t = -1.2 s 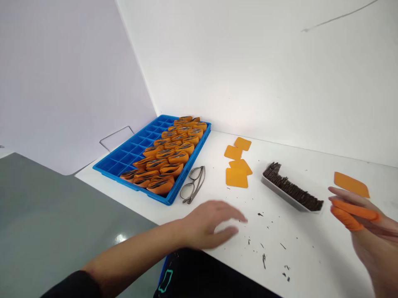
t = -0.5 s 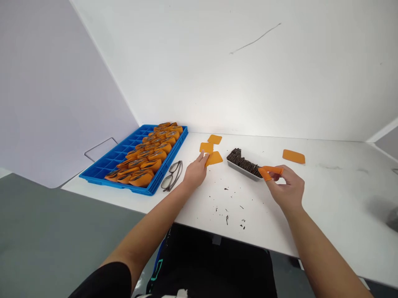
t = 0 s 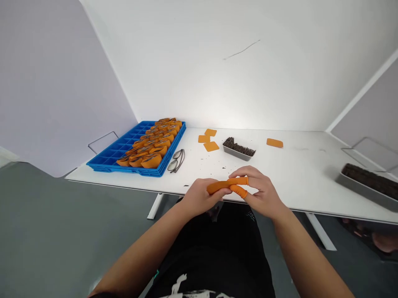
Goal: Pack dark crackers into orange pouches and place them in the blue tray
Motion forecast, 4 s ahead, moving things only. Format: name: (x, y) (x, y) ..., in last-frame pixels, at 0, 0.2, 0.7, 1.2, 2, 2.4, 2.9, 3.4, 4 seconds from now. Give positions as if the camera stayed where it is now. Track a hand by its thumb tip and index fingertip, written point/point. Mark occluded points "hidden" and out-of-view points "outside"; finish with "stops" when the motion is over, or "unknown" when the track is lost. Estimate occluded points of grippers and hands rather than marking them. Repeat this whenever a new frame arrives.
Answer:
orange pouch: (220, 187) (225, 203) outside (287, 249) (208, 270) (202, 244) (210, 268) (211, 246) (212, 269)
left hand: (231, 191)/(227, 198) (234, 208)/(228, 202) (220, 297)/(227, 295) (232, 262)/(230, 243) (208, 264)/(213, 252) (200, 265)/(205, 231) (214, 269)/(222, 259) (215, 249)/(213, 234) (207, 272)/(228, 253)
right hand: (233, 187)/(228, 184) (242, 201)/(239, 202) (248, 275)/(243, 248) (305, 275)/(274, 249) (222, 260)/(225, 266) (214, 245)/(220, 256) (196, 279)/(241, 283) (205, 249)/(227, 257) (235, 295)/(224, 269)

